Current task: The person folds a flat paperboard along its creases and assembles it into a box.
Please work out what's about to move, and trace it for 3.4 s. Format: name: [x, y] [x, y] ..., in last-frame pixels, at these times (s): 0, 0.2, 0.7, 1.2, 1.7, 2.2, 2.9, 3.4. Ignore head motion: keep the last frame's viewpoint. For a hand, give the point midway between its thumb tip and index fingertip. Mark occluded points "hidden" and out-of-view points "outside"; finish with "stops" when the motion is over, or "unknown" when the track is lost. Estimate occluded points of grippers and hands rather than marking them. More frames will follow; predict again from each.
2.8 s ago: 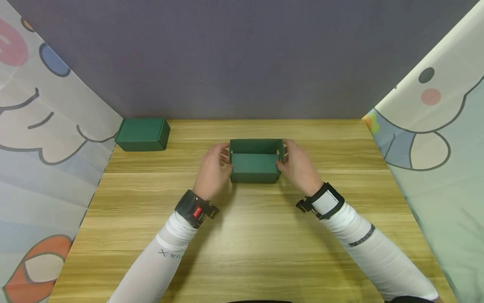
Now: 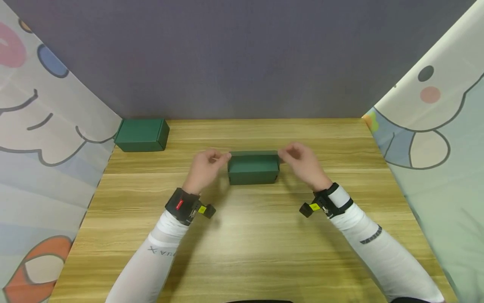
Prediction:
green cardboard box: [253, 167] [253, 168] [253, 168] [253, 168] [253, 167] [252, 165] [250, 168] [242, 165]
left hand: [227, 157] [226, 158] [227, 162] [227, 167] [228, 167] [226, 168] [229, 173] [233, 176]
right hand: [280, 153] [281, 156] [282, 162] [280, 165] [279, 165] [278, 163] [272, 175] [261, 173]

